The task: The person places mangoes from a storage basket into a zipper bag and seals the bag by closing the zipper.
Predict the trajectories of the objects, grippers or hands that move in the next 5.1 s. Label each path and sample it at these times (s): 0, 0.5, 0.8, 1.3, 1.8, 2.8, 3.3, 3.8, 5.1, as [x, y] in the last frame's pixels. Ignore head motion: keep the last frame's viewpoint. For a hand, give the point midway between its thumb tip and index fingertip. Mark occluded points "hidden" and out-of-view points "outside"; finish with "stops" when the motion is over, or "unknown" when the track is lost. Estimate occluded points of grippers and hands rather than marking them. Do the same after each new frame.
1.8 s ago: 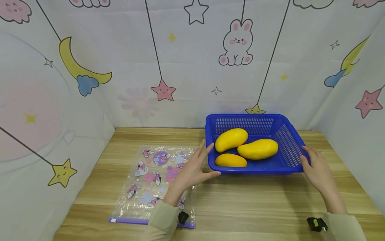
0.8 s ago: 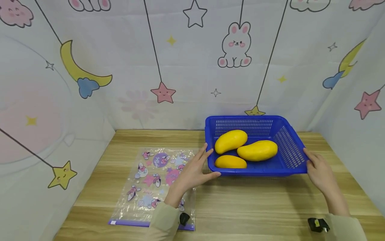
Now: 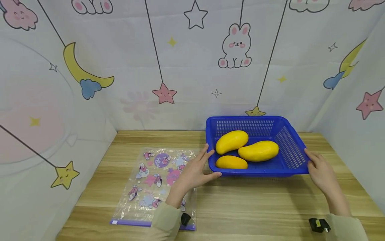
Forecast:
blue plastic basket: [256, 147] [256, 148] [256, 148] [256, 148] [256, 149] [257, 151] [257, 152] [258, 153] [258, 155]
right hand: [302, 152] [302, 153] [303, 154] [303, 155] [304, 155] [306, 159] [306, 161] [307, 161] [309, 164]

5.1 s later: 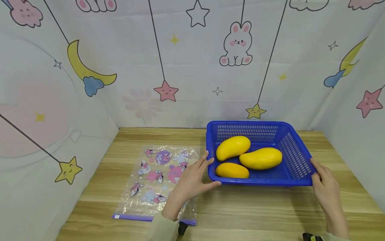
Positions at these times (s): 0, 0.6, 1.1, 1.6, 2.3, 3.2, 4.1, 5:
left hand: [213, 169] [214, 171] [213, 170] [209, 170] [195, 170] [182, 172] [176, 180] [175, 182]

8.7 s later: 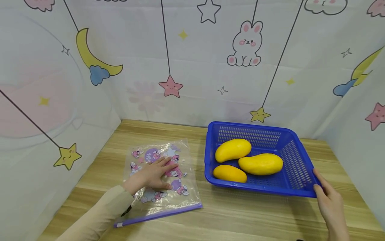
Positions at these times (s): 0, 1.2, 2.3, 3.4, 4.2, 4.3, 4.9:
left hand: [172, 174] [171, 171] [170, 168] [169, 166] [167, 164] stops

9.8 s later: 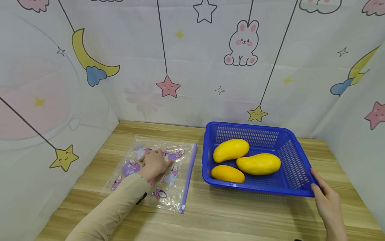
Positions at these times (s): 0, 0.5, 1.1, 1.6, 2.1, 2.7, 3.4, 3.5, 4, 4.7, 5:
left hand: [163, 156] [163, 156] [162, 154] [161, 154] [161, 154] [170, 154] [184, 162] [186, 163] [189, 168] stops
right hand: [307, 173] [307, 173] [307, 173] [307, 173] [307, 173] [307, 173] [305, 172] [305, 172] [305, 170] [285, 164] [271, 161]

